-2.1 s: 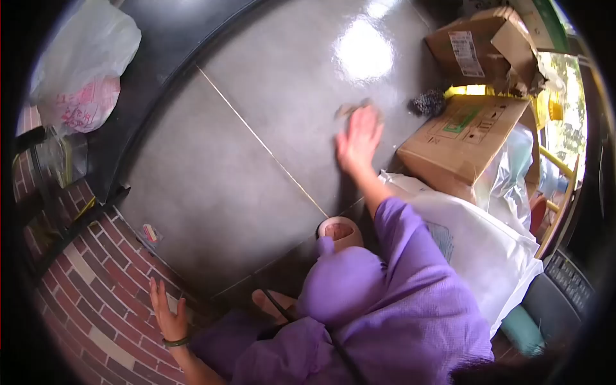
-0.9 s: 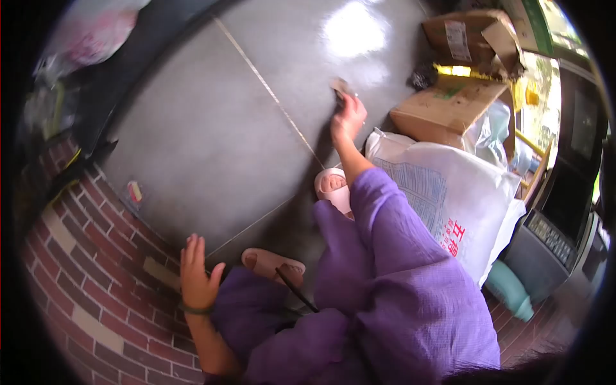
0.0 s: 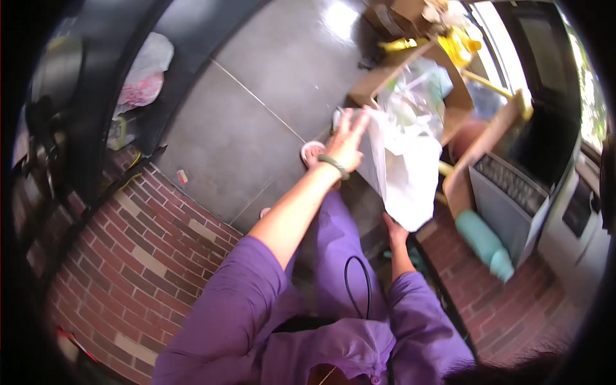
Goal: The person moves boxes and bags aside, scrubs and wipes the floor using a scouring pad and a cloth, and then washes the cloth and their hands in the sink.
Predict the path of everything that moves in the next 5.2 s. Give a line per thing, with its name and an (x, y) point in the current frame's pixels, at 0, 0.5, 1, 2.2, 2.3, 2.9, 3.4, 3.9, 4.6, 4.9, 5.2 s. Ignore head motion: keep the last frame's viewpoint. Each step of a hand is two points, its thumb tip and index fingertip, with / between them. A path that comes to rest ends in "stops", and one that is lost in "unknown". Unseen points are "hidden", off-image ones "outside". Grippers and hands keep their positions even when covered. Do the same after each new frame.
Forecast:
brown cleaning cloth: hidden hidden hidden (317, 137) (329, 156) (377, 170) (393, 154) (354, 206) (273, 205) (248, 204) (223, 203)
white and blue sack: (399, 173) (368, 163) (304, 100) (206, 10) stops
open cardboard box with plastic bags: (414, 91) (414, 91) (414, 91) (414, 91) (414, 91) (414, 91) (418, 101) (352, 114) (171, 181) (175, 183) (178, 182)
left hand: (358, 152)/(366, 111) (369, 167)/(370, 163) (258, 82)/(251, 75) (196, 25)/(198, 0) (201, 23)/outside (277, 94)/(268, 61) (387, 84)/(384, 76) (291, 128)/(292, 122) (168, 222)/(168, 223) (170, 230)/(171, 226) (164, 233)/(166, 238)
right hand: (391, 212)/(404, 205) (394, 197)/(395, 195) (343, 138)/(338, 135) (326, 128)/(322, 126) (337, 146)/(332, 144) (402, 160)/(385, 158) (411, 140)/(407, 138) (367, 181)/(368, 177) (208, 199)/(212, 196) (200, 212)/(207, 214) (202, 217)/(215, 207)

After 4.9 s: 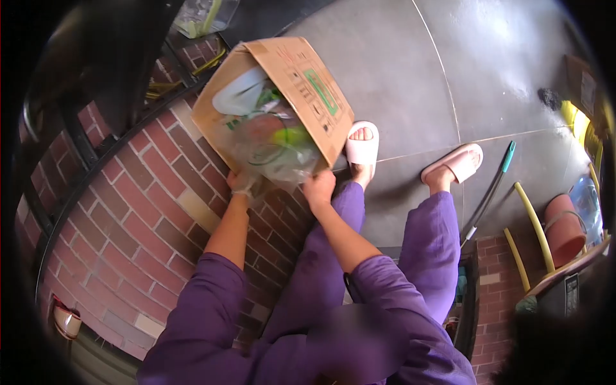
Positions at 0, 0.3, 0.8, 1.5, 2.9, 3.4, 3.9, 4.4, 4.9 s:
brown cleaning cloth: (394, 204) (352, 180) (528, 207) (599, 205) (598, 213) (570, 239) (582, 236) (566, 165) (550, 180)
open cardboard box with plastic bags: (274, 111) (273, 106) (292, 110) (401, 89) stops
torn cardboard box with packing paper: (582, 85) (582, 85) (582, 85) (582, 85) (582, 85) (582, 85) (582, 85) (586, 113) (588, 106)
yellow cooking oil bottle: (585, 133) (585, 133) (585, 133) (585, 133) (574, 163) (539, 202) (551, 209) stops
left hand: (241, 166)/(244, 160) (231, 169)/(231, 173) (246, 162)/(228, 158) (587, 191)/(588, 159) (578, 204)/(582, 181) (582, 196)/(586, 173) unknown
right hand: (305, 170)/(313, 176) (317, 191)/(336, 178) (541, 195)/(534, 194) unknown

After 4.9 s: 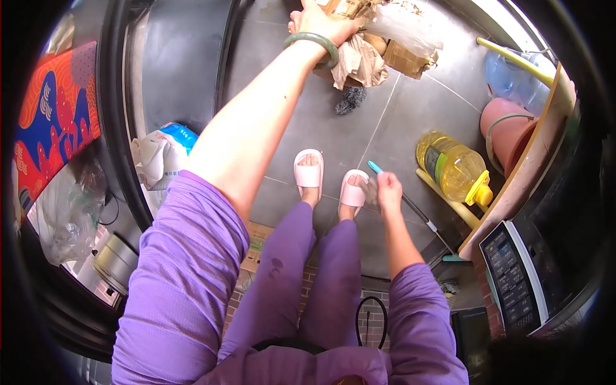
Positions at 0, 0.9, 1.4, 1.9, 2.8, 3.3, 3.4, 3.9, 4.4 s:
brown cleaning cloth: (370, 191) (337, 149) (315, 204) (303, 235) (301, 167) (178, 100) (194, 102) (210, 15) (186, 101)
torn cardboard box with packing paper: (375, 40) (290, 118) (232, 239) (234, 235) (218, 221) stops
left hand: (360, 27)/outside (258, 192)/(230, 179) (235, 270)/(225, 265) (245, 242)/(222, 247) (270, 223)/(251, 208) (223, 152)/(210, 138) (210, 144)/(196, 131) (192, 149)/(176, 136) (217, 147)/(202, 129)
right hand: (378, 174)/(378, 176) (332, 129)/(341, 135) (258, 232)/(266, 232) (295, 222)/(299, 221) (307, 154)/(299, 145) (188, 106)/(182, 96) (194, 119)/(188, 110) (202, 28)/(192, 16) (194, 110)/(187, 109)

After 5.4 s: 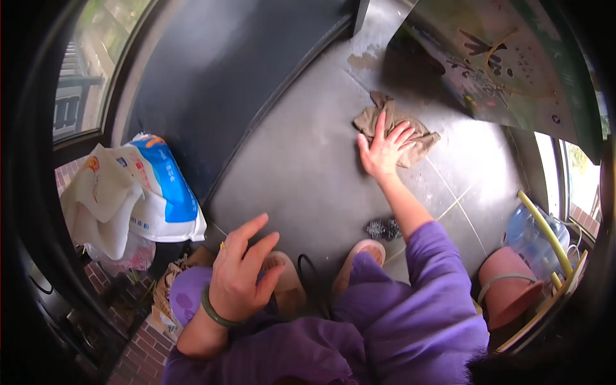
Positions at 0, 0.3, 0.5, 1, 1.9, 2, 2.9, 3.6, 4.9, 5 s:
brown cleaning cloth: (395, 130) (362, 60) (355, 83) (354, 102) (453, 139) (451, 137) (360, 155) (376, 160) stops
steel wool scouring pad: (383, 229) (383, 229) (383, 229) (383, 229) (383, 229) (383, 229) (383, 229) (418, 109) (411, 107) (432, 139)
left hand: (274, 268)/(273, 237) (284, 266)/(287, 236) (275, 252)/(271, 220) (256, 264)/(249, 230) (254, 270)/(245, 242) (265, 276)/(260, 248) (301, 263)/(306, 232) (292, 267)/(296, 233) (277, 262)/(278, 224) (232, 240)/(227, 203)
right hand: (364, 135)/(385, 113) (347, 63)/(364, 45) (337, 107)/(339, 84) (343, 130)/(351, 102) (432, 140)/(450, 131) (424, 129)/(441, 121) (363, 201)/(361, 177) (420, 100)/(445, 91) (421, 112)/(417, 94) (436, 153)/(435, 135)

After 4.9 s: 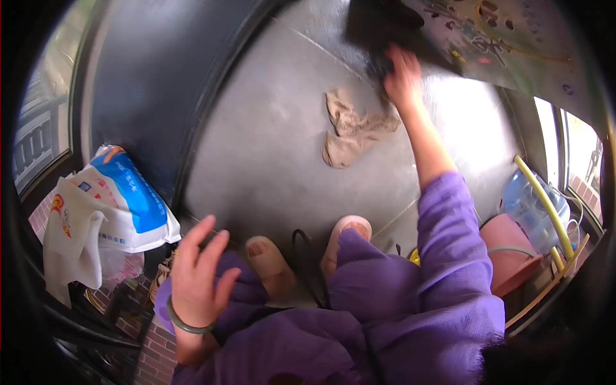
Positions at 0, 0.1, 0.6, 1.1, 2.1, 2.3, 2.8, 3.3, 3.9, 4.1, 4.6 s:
steel wool scouring pad: (385, 65) (415, 100) (328, 32) (288, 8) outside (269, 15) (336, 8) (411, 58) (460, 107) (487, 150) (472, 103)
left hand: (233, 274)/(222, 237) (182, 260)/(164, 225) (194, 126)/(177, 81) (191, 120)/(179, 80) (191, 124)/(178, 82) (190, 120)/(178, 80) (192, 124)/(180, 85) (192, 120)/(178, 80) (195, 121)/(182, 81) stops
right hand: (398, 71)/(390, 50) (419, 118)/(416, 97) (343, 47)/(334, 31) (310, 27)/(307, 10) (306, 21)/(302, 14) (299, 52)/(289, 38) (351, 37)/(345, 18) (413, 78)/(416, 55) (422, 121)/(424, 107) (474, 155)/(483, 147) (440, 109)/(446, 96)

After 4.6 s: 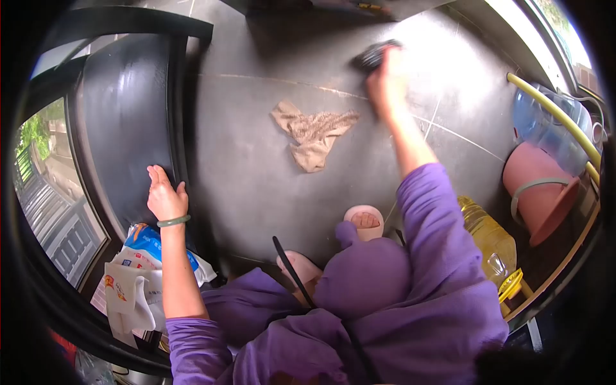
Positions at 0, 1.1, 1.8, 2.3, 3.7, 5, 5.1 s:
steel wool scouring pad: (376, 56) (358, 112) (469, 158) (416, 113) (431, 15) (469, 49) (497, 63)
right hand: (385, 69)/(383, 53) (368, 124)/(362, 110) (462, 167)/(474, 163) (421, 123)/(424, 119) (441, 26)/(440, 20) (480, 54)/(481, 50) (498, 66)/(501, 67)

